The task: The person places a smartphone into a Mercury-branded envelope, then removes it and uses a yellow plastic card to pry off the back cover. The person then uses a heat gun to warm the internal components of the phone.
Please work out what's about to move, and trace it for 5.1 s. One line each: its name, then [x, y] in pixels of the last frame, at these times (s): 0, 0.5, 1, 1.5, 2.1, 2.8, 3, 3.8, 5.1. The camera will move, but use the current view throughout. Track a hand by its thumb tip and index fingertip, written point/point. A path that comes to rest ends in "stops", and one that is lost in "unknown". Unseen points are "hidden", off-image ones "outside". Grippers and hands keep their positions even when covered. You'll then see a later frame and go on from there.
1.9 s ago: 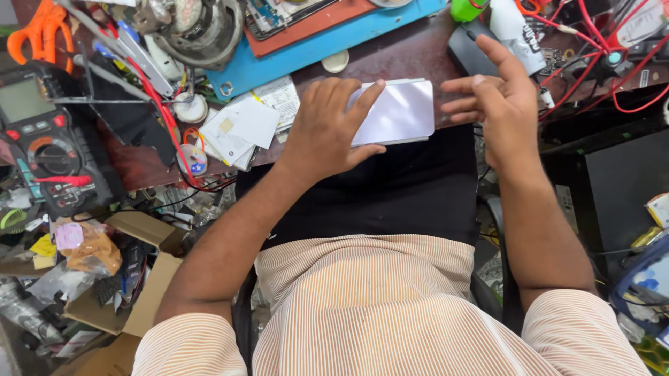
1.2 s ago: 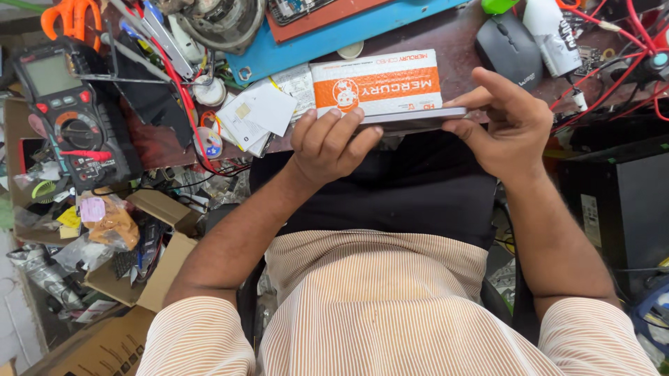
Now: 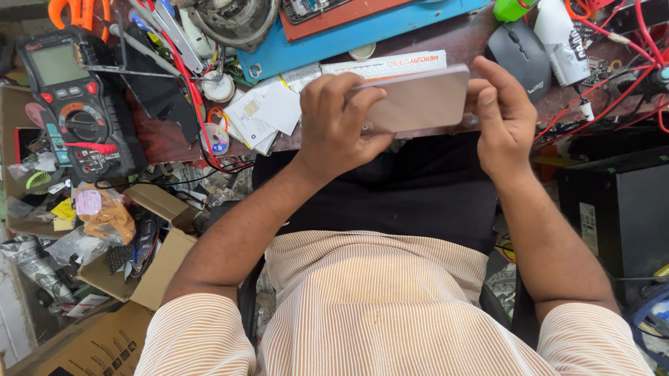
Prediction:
silver-lilac smartphone: [397, 102] [392, 86] [395, 103] [403, 98] [422, 83] [432, 68] [430, 70] [428, 74] [420, 78]
orange and white Mercury envelope: [383, 68] [410, 119] [438, 115] [429, 118] [418, 113] hidden hidden hidden hidden
left hand: [387, 125]/[380, 91] [395, 116]/[371, 75] [395, 130]/[379, 85] [396, 132]/[382, 84] [415, 134]/[421, 62] [431, 112]/[430, 56] [436, 113]/[428, 61] [429, 117]/[427, 64] [426, 121]/[422, 65]
right hand: [478, 93]/[480, 63] [443, 118]/[444, 108] [426, 151]/[459, 155] [419, 134]/[438, 80] [441, 126]/[451, 58] [444, 104]/[463, 34] [435, 103]/[459, 33] [433, 111]/[441, 59] [430, 117]/[431, 61]

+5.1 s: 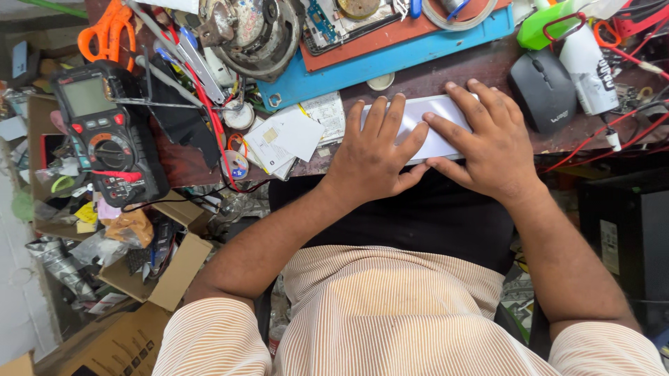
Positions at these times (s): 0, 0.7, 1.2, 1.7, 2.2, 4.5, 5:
silver-lilac smartphone: [418, 127] [419, 123] [421, 120] [421, 115] [422, 110] [439, 103] [434, 107]
left hand: [422, 165]/[420, 120] [422, 162]/[413, 121] [421, 163]/[411, 120] [422, 159]/[412, 114] [424, 153]/[429, 83] [438, 143]/[434, 78] [430, 143]/[428, 86]
right hand: [426, 161]/[429, 113] [429, 155]/[431, 107] [428, 155]/[430, 105] [428, 153]/[430, 99] [427, 144]/[448, 84] unknown

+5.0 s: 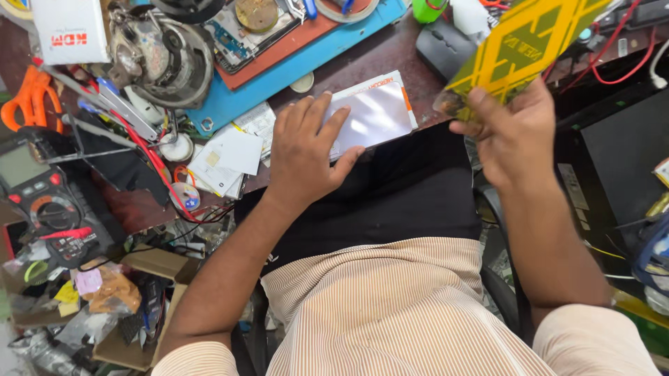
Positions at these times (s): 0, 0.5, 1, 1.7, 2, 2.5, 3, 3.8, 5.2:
silver-lilac smartphone: [355, 122] [357, 119] [342, 116] [317, 138] [304, 141] [305, 148] [303, 147] [318, 155] [317, 175]
yellow patterned plastic card: [523, 47] [481, 56] [514, 71] [453, 96] [457, 87] [451, 95] [445, 103] [452, 159] [445, 197]
left hand: [362, 153]/[345, 106] [373, 151]/[350, 89] [368, 140]/[327, 93] [311, 127]/[306, 110] [297, 143]/[274, 118] [307, 163]/[269, 128] [309, 165]/[269, 133] [327, 177]/[291, 150] [321, 194]/[285, 171]
right hand: [474, 88]/[484, 64] [431, 98]/[436, 91] [420, 107]/[425, 100] [367, 133]/[369, 128] [359, 131]/[365, 127] [354, 133]/[365, 127] [347, 137]/[358, 133] [351, 144]/[359, 138] [343, 166]/[345, 149]

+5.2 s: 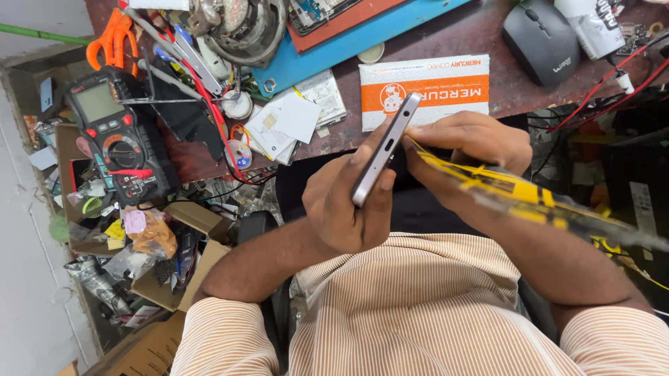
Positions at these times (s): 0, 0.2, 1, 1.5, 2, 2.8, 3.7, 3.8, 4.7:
silver-lilac smartphone: [387, 151] [383, 147] [400, 160] [398, 152] [382, 134] [368, 126] [378, 139] [385, 135] [383, 131]
yellow patterned plastic card: [528, 198] [526, 186] [540, 196] [554, 128] [550, 109] [525, 66] [552, 102] [549, 86] [481, 122]
left hand: [384, 173]/[355, 141] [385, 172]/[355, 138] [397, 178]/[375, 143] [397, 174]/[375, 132] [383, 157]/[362, 103] [364, 133]/[344, 89] [382, 152]/[352, 109] [381, 151]/[357, 105] [405, 131]/[388, 63]
right hand: [410, 147]/[418, 128] [405, 143]/[413, 125] [411, 144]/[427, 134] [424, 135]/[439, 131] [425, 137]/[438, 126] [422, 123]/[435, 101] [422, 137]/[438, 127] [427, 137]/[438, 112] [448, 154]/[432, 153]

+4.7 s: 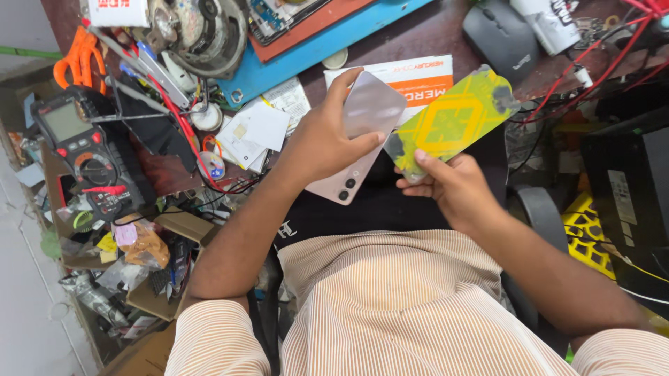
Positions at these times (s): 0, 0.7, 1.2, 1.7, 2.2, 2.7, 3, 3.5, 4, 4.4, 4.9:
silver-lilac smartphone: [355, 136] [369, 109] [369, 112] [364, 111] [356, 109] stops
yellow patterned plastic card: [453, 122] [458, 120] [464, 126] [462, 130] [456, 128] [458, 121] [458, 119] [466, 104] [482, 102] [498, 91] [478, 102]
left hand: [377, 135]/[356, 69] [379, 141]/[368, 60] [385, 139]/[370, 65] [396, 136]/[371, 73] [380, 129]/[374, 64] [390, 134]/[374, 81] [387, 134]/[374, 83] [388, 128]/[376, 85] [379, 112]/[374, 84] [375, 112]/[373, 84] [387, 120]/[373, 85]
right hand: [422, 155]/[408, 154] [410, 130]/[411, 122] [406, 135]/[410, 128] [401, 137]/[401, 132] [395, 142]/[397, 134] [398, 139]/[400, 131] [397, 135]/[400, 128] [404, 125]/[408, 117] [420, 107]/[422, 99] [430, 100]/[425, 94] [412, 122]/[411, 116]

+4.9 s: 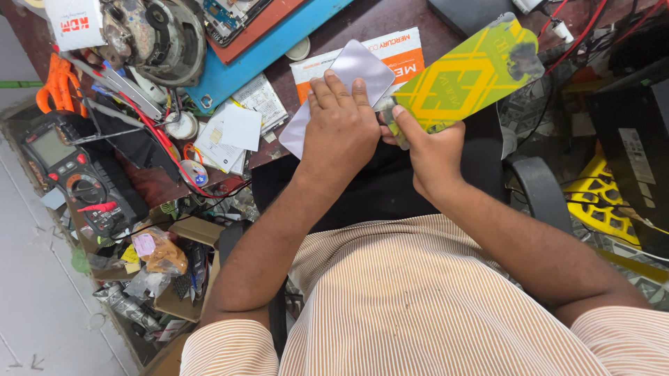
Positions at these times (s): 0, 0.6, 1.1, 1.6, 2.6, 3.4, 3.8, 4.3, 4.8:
silver-lilac smartphone: [338, 102] [338, 103] [337, 107] [337, 108] [340, 115] [345, 115] [357, 118] [361, 90] [359, 85]
yellow patterned plastic card: [462, 81] [463, 72] [470, 56] [456, 65] [454, 91] [485, 37] [572, 48] [515, 41] hidden
left hand: [372, 110]/[354, 77] [368, 114]/[355, 81] [394, 129]/[360, 90] [389, 116]/[362, 96] [380, 111]/[364, 112] [387, 115]/[368, 116] [400, 133]/[392, 118] [376, 140]/[377, 127] [376, 135]/[380, 120]
right hand: [397, 111]/[396, 104] [397, 101]/[400, 94] [403, 91]/[406, 89] [402, 98]/[409, 88] [408, 92]/[417, 82] [419, 84]/[429, 73] [476, 56]/[487, 49] [442, 72]/[441, 68] outside

